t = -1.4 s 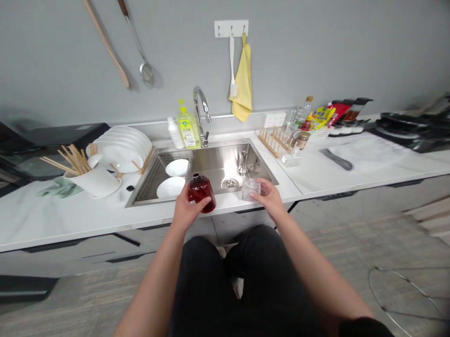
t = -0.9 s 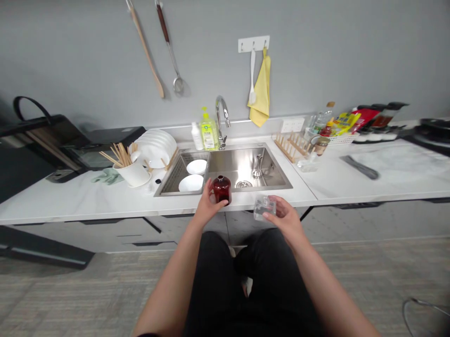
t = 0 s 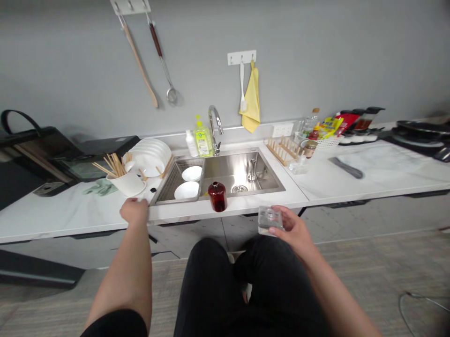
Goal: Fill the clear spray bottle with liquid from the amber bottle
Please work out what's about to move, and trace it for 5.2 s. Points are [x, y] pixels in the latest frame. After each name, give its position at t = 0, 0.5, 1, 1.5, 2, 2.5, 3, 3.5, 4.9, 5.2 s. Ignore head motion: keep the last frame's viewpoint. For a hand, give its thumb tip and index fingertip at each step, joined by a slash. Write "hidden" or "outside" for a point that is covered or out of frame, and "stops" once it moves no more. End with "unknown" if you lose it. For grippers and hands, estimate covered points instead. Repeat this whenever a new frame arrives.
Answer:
clear square spray bottle: [270, 220] [267, 239] [264, 260] [260, 273] [256, 280] stops
white spray nozzle with tube: [174, 212] [201, 223] [226, 240] [244, 262] [242, 265] [243, 255] [247, 258] stops
left hand: [145, 200]/[139, 200] [202, 230]/[199, 224] [236, 247]/[235, 241] [251, 269]/[255, 265] [248, 276]/[252, 255] [249, 270]/[245, 243] [252, 271]/[240, 236] [247, 268]/[246, 240] [259, 272]/[253, 260] [260, 272]/[257, 264]
right hand: [268, 228]/[271, 210] [264, 255]/[267, 226] [257, 275]/[260, 238] [251, 287]/[253, 249] [248, 300]/[250, 256] [250, 291]/[253, 252] [254, 296]/[255, 253] stops

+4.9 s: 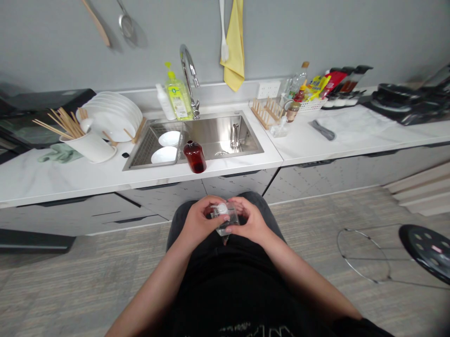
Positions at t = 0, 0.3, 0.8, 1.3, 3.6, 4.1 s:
clear square spray bottle: [226, 218] [227, 218] [229, 206] [252, 175] [284, 135] [284, 135]
white spray nozzle with tube: [222, 209] [222, 209] [226, 201] [254, 167] hidden hidden
left hand: [228, 216]/[225, 208] [229, 215]/[228, 210] [212, 212]/[214, 204] [199, 217]/[200, 213] [158, 151]/[153, 162] [160, 152]/[152, 162]
right hand: [224, 233]/[228, 203] [225, 233]/[229, 205] [228, 220]/[232, 194] [250, 182]/[259, 164] unknown

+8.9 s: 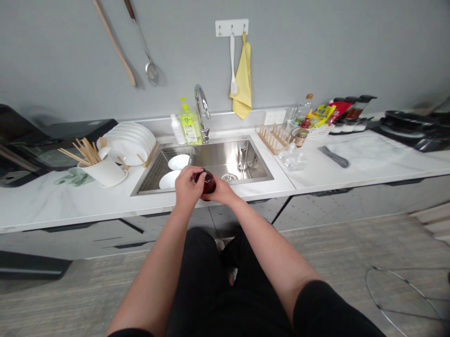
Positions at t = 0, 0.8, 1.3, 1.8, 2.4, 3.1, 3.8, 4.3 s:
amber bottle: [208, 184] [206, 184] [208, 184] [208, 186] [202, 185] [115, 176] [263, 165] [314, 161]
small black bottle cap: [198, 176] [202, 175] [201, 174] [201, 174] [198, 176] [100, 164] [266, 152] [324, 152]
left hand: [203, 174]/[203, 173] [200, 172]/[201, 164] [205, 175]/[201, 166] [208, 173]/[200, 170] [209, 190]/[193, 172] [129, 173]/[100, 168] [214, 183]/[212, 171] [208, 180]/[207, 179]
right hand: [200, 198]/[202, 178] [200, 199]/[201, 178] [200, 198]/[201, 177] [200, 198]/[202, 179] [200, 199]/[199, 181] [203, 199]/[199, 187] [256, 183]/[267, 167] [302, 171]/[321, 166]

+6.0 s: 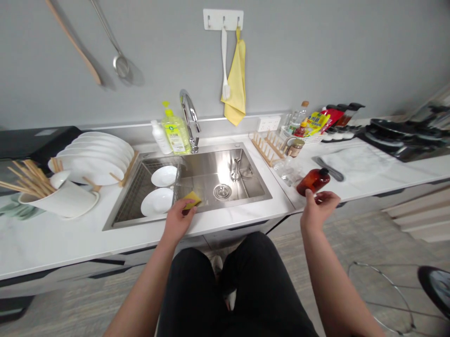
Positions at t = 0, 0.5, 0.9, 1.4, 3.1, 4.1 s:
amber bottle: [312, 182] [315, 181] [280, 190] [234, 205] hidden [231, 208]
small black bottle cap: [324, 172] [325, 173] [292, 181] [234, 194] [233, 202] [229, 200]
left hand: [195, 207]/[194, 203] [194, 207]/[194, 203] [195, 207]/[194, 203] [195, 207]/[194, 203] [241, 204]/[242, 194] [236, 202]/[237, 197]
right hand: [305, 190]/[321, 193] [300, 184]/[323, 179] [269, 197]/[281, 184] [226, 218]/[229, 195] unknown

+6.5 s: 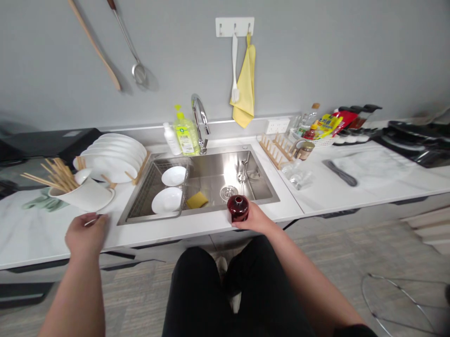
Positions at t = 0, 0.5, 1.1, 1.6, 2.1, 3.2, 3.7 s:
clear square spray bottle: [302, 179] [302, 179] [302, 179] [304, 180] [320, 209] outside [245, 331]
white spray nozzle with tube: hidden hidden hidden hidden [326, 202] outside [241, 328]
left hand: [109, 215]/[98, 218] [115, 215]/[105, 216] [145, 213]/[140, 205] [173, 208]/[168, 201] [169, 209]/[166, 203] outside/[253, 335] outside/[252, 307]
right hand: [232, 226]/[232, 203] [231, 227]/[231, 202] [280, 211]/[295, 192] [293, 184]/[317, 177] [315, 212]/[326, 204] outside/[238, 308] outside/[240, 301]

